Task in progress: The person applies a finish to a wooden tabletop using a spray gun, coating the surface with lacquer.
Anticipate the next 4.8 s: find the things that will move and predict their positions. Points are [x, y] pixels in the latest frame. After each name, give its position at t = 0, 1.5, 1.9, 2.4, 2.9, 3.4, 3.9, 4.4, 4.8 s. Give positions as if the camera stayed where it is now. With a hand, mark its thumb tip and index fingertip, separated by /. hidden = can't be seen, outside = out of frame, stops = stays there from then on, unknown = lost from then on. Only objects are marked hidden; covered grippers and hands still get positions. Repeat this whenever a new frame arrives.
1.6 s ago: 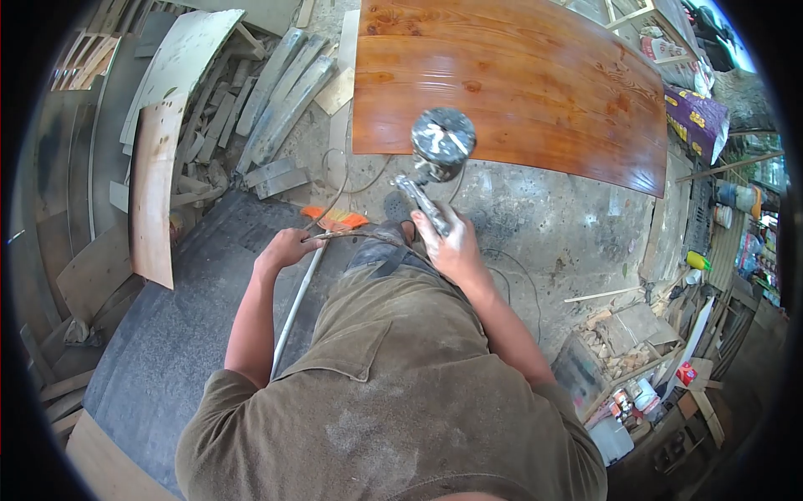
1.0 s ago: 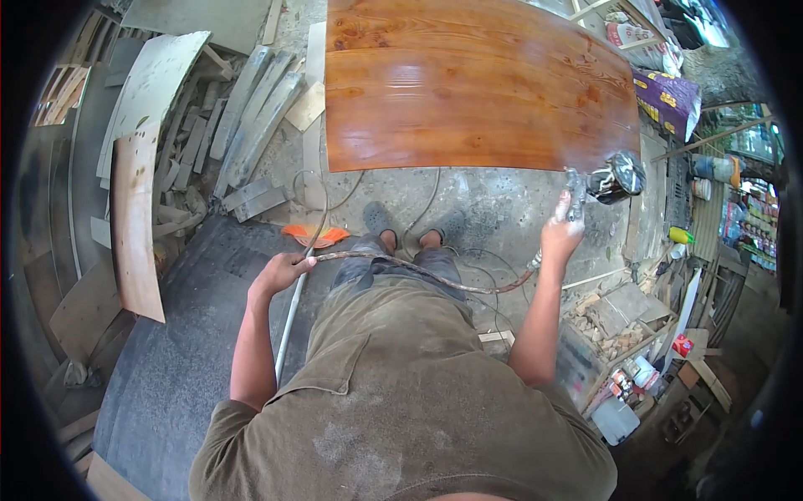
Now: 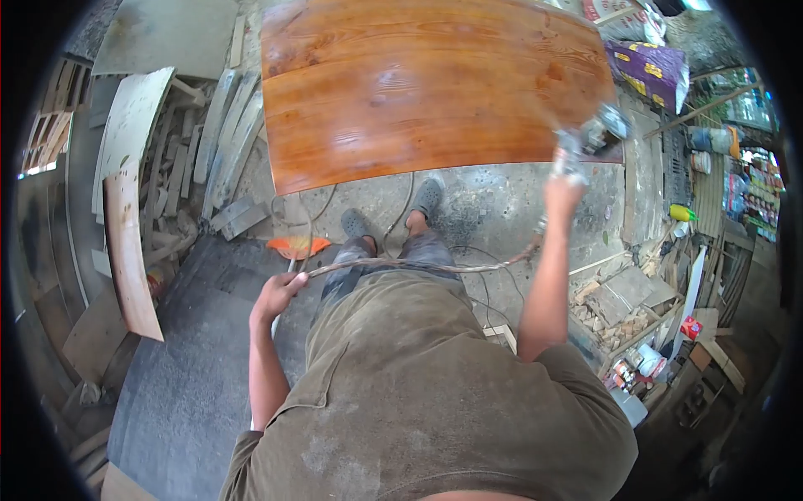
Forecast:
paint-stained spray gun with cup: [585, 142] [359, 162] [604, 155] [570, 101] [287, 111] [493, 60] [303, 64] [427, 51] [527, 74]
brown air hose: [417, 264] [335, 272] [451, 264] [444, 220] [276, 218] [311, 222] [236, 212] [263, 210] [333, 216]
left hand: [305, 276]/[302, 288] [256, 274]/[255, 285] [321, 268]/[314, 271] [313, 244]/[307, 258] [217, 253]/[216, 270] [223, 236]/[223, 251] [177, 233]/[184, 252] [180, 217]/[189, 238] [219, 228]/[222, 245]
right hand: [560, 148]/[555, 159] [348, 220]/[357, 208] [576, 167]/[572, 181] [548, 116]/[547, 122] [285, 152]/[296, 147] [460, 78]/[472, 87] [281, 99]/[296, 105] [393, 83]/[411, 73] [491, 88]/[500, 90]

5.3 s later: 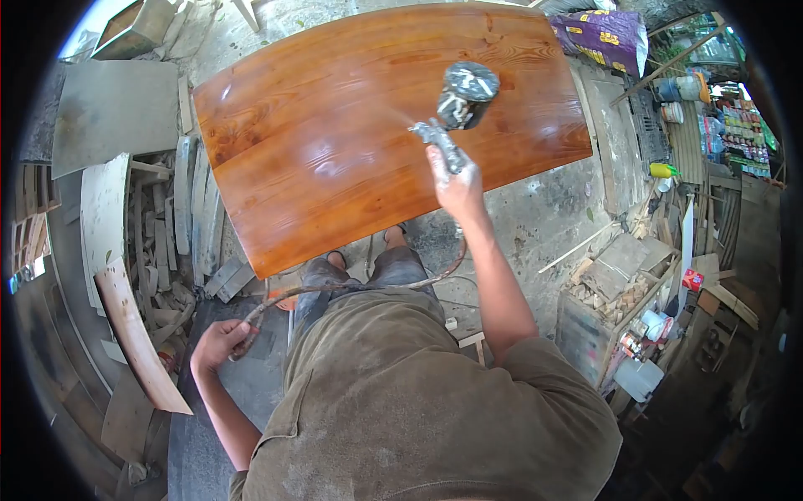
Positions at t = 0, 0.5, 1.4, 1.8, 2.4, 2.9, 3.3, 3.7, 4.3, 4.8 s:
paint-stained spray gun with cup: [452, 119] [551, 114] [598, 136] [531, 164] [579, 183] [637, 151] [613, 148] [637, 127] [635, 114] [610, 93]
brown air hose: [364, 287] [433, 264] [484, 250] [458, 254] [491, 255] [545, 221] [542, 250] [558, 206] [556, 195] [554, 209]
left hand: [248, 326]/[254, 335] [305, 316]/[309, 328] [333, 296]/[337, 309] [325, 281]/[327, 295] [351, 271]/[352, 285] [409, 261]/[405, 275] [394, 264]/[389, 277] [409, 264]/[407, 274] [412, 261]/[408, 269] [395, 285]/[390, 288]
right hand: [431, 149]/[435, 151] [524, 131]/[526, 144] [575, 147]/[571, 156] [523, 199]/[519, 197] [568, 210]/[561, 213] [621, 152]/[616, 157] [608, 164]/[600, 164] [623, 130]/[617, 133] [621, 115]/[617, 115] [603, 103]/[595, 114]

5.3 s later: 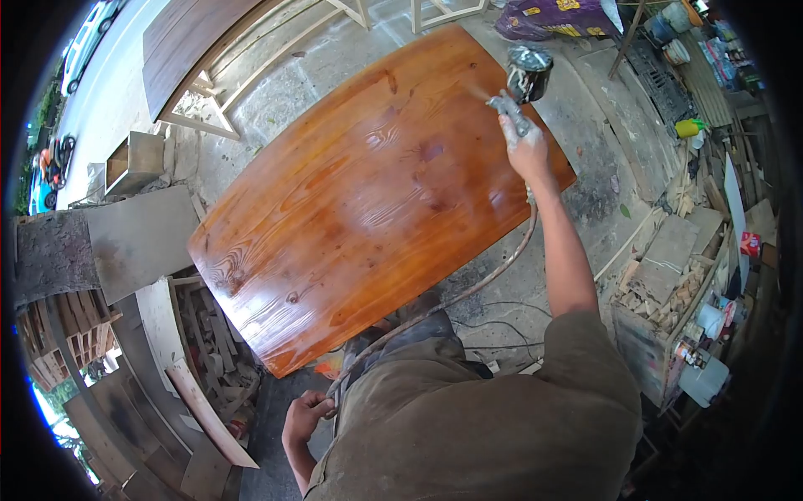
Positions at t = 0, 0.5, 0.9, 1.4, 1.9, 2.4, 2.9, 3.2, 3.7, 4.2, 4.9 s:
paint-stained spray gun with cup: [521, 91] [552, 86] [434, 114] [520, 47] [328, 163] [481, 43] [373, 93] [333, 80] outside [406, 34] [303, 92]
brown air hose: [454, 299] [427, 291] [407, 332] [409, 298] [319, 366] [380, 305] [351, 310] [343, 288] [393, 230] [347, 269] [287, 320]
left hand: [332, 403]/[331, 407] [319, 404]/[323, 404] [298, 409]/[307, 411] [328, 431]/[327, 425] [243, 439]/[247, 436] [296, 423]/[299, 425] [275, 413]/[279, 414] [281, 411]/[284, 413] [303, 393]/[306, 392] [276, 406]/[279, 404] [255, 430]/[259, 425]
right hand: [503, 118]/[509, 122] [522, 103]/[529, 115] [432, 150]/[438, 152] [497, 66]/[504, 70] [327, 201]/[335, 193] [460, 69]/[472, 72] [366, 125]/[378, 129] [329, 110]/[340, 112] [465, 15]/[478, 24] [395, 57]/[402, 57] [297, 117]/[319, 121]

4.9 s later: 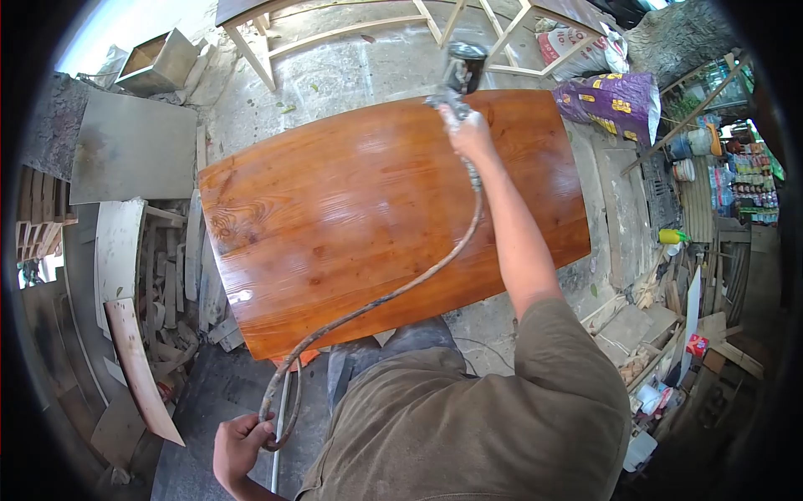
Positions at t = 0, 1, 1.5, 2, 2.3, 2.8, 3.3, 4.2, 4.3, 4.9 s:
paint-stained spray gun with cup: [454, 88] [196, 169] [297, 146] [321, 155] [222, 209] [489, 144] [321, 196] [405, 186] [310, 209] [225, 271]
brown air hose: [374, 304] [200, 362] [223, 349] [222, 349] [219, 363] [321, 341] [283, 387] [248, 380] [222, 394] [160, 380]
left hand: [267, 427]/[268, 420] [189, 445]/[200, 450] [176, 411]/[184, 417] [166, 405]/[174, 409] [162, 404]/[170, 411] [206, 410]/[213, 413] [212, 448]/[223, 454] [178, 439]/[183, 438] [161, 438]/[165, 434] [121, 389]/[127, 388]
right hand: [440, 106]/[448, 120] [192, 199]/[206, 199] [282, 180]/[299, 178] [298, 184]/[316, 190] [221, 244]/[234, 240] [457, 163]/[467, 172] [313, 236]/[320, 236] [378, 207]/[387, 195] [291, 239]/[301, 220] [216, 291]/[228, 273]

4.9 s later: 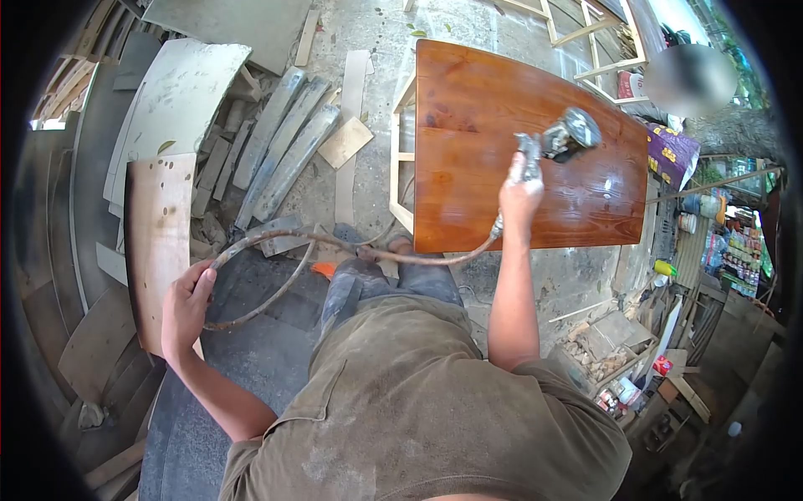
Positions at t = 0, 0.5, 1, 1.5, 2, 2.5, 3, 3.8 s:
paint-stained spray gun with cup: [552, 144] [544, 208] [487, 156] [506, 229] [398, 168] [388, 74] [361, 197] [339, 216]
brown air hose: [358, 249] [326, 190] [242, 129] [293, 119] [288, 95] [285, 77] [278, 102] [270, 95]
left hand: [210, 270]/[215, 270] [195, 147]/[195, 145] [179, 74]/[185, 72] [220, 90]/[223, 87] [236, 65]/[233, 67] [234, 61]/[228, 64] [247, 63]/[246, 62] [231, 64]/[231, 64]
right hand: [518, 155]/[527, 145] [512, 199]/[526, 194] [448, 145]/[439, 147] [474, 198]/[467, 199] [367, 146]/[364, 151] [345, 62]/[349, 72] [337, 160]/[339, 169] [327, 178]/[324, 180]

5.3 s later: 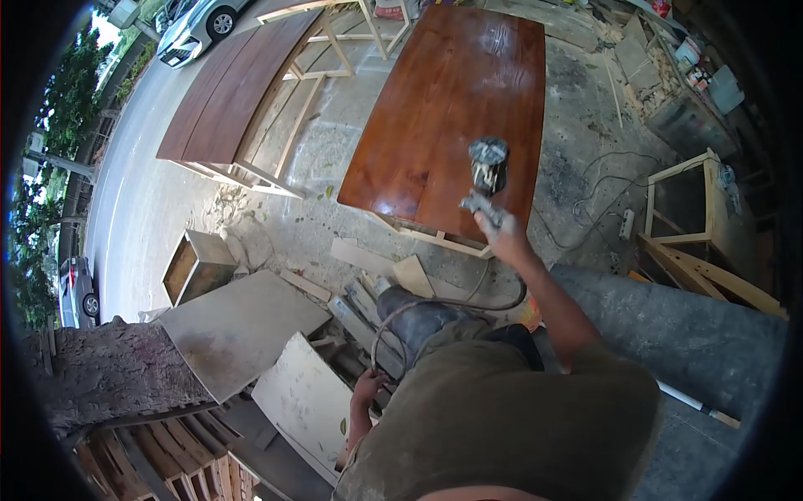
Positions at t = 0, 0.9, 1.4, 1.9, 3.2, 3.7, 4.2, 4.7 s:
paint-stained spray gun with cup: [484, 185] [549, 163] [566, 181] [618, 118] [496, 168] [562, 66] [571, 90] [592, 82]
brown air hose: [439, 301] [524, 292] [549, 272] [569, 260] [527, 295] [577, 202] [589, 188] [589, 192]
left hand: [386, 380]/[384, 378] [449, 370]/[446, 371] [499, 356]/[495, 360] [497, 357]/[493, 365] [487, 375]/[490, 383] [549, 312]/[551, 326] [587, 292]/[589, 299] [557, 298]/[561, 304]
right hand: [478, 217]/[481, 216] [552, 187]/[551, 190] [583, 209]/[577, 208] [609, 142]/[607, 144] [509, 201]/[507, 198] [565, 89]/[567, 98] [585, 111]/[584, 114] [600, 101]/[596, 106]

